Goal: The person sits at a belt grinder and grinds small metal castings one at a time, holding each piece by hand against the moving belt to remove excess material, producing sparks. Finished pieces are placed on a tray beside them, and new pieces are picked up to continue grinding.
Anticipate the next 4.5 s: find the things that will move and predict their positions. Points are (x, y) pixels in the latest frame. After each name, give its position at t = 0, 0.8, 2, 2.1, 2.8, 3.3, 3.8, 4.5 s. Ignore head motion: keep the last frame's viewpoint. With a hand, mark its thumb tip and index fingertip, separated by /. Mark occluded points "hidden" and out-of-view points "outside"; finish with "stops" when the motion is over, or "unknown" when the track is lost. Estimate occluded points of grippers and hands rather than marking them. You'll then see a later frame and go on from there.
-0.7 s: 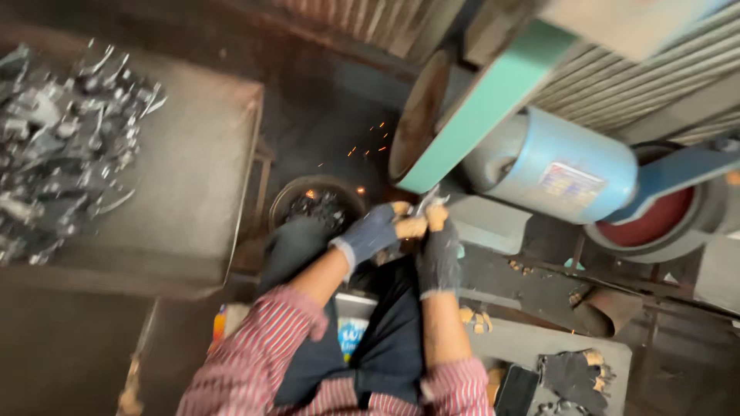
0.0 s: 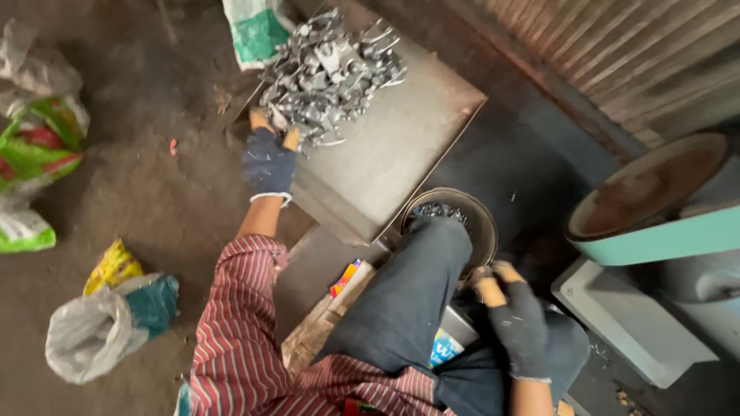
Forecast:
small forked metal casting: (275, 120) (553, 265) (580, 280) (560, 288) (559, 255) (563, 263) (560, 252) (578, 270)
left hand: (295, 131)/(279, 119) (537, 272)/(525, 266) (564, 294)/(573, 286) (540, 293)/(555, 282) (544, 266)/(547, 257) (546, 262)/(557, 267) (555, 248)/(555, 249) (579, 270)/(573, 265)
right hand: (486, 281)/(499, 271) (562, 270)/(533, 259) (599, 301)/(611, 285) (553, 292)/(573, 284) (562, 258)/(548, 254) (561, 266)/(558, 262) (568, 258)/(558, 253) (590, 278)/(573, 267)

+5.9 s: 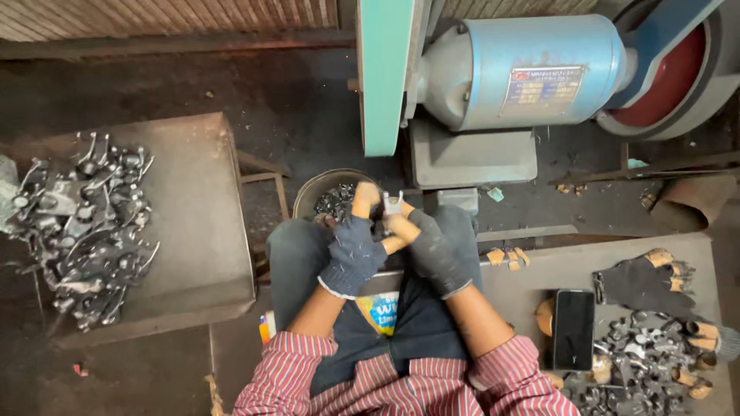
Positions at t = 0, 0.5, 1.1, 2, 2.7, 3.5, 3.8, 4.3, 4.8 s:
small forked metal casting: (393, 206) (383, 173) (388, 189) (414, 166) hidden hidden hidden hidden hidden
small forked metal casting: hidden hidden hidden hidden (110, 258) (375, 197) (375, 165) (385, 162) (399, 180)
left hand: (404, 233)/(373, 185) (390, 172)/(396, 167) (391, 214)/(394, 193) (420, 188)/(414, 177) (144, 261)/(138, 261) (375, 211)/(374, 212) (369, 173)/(368, 163) (378, 168)/(381, 167) (400, 198)/(386, 176)
right hand: (387, 230)/(381, 211) (374, 189)/(370, 166) (379, 194)/(371, 181) (427, 163)/(419, 160) (346, 234)/(347, 212) (385, 195)/(367, 196) (381, 158)/(368, 161) (395, 166)/(387, 165) (408, 182)/(415, 169)

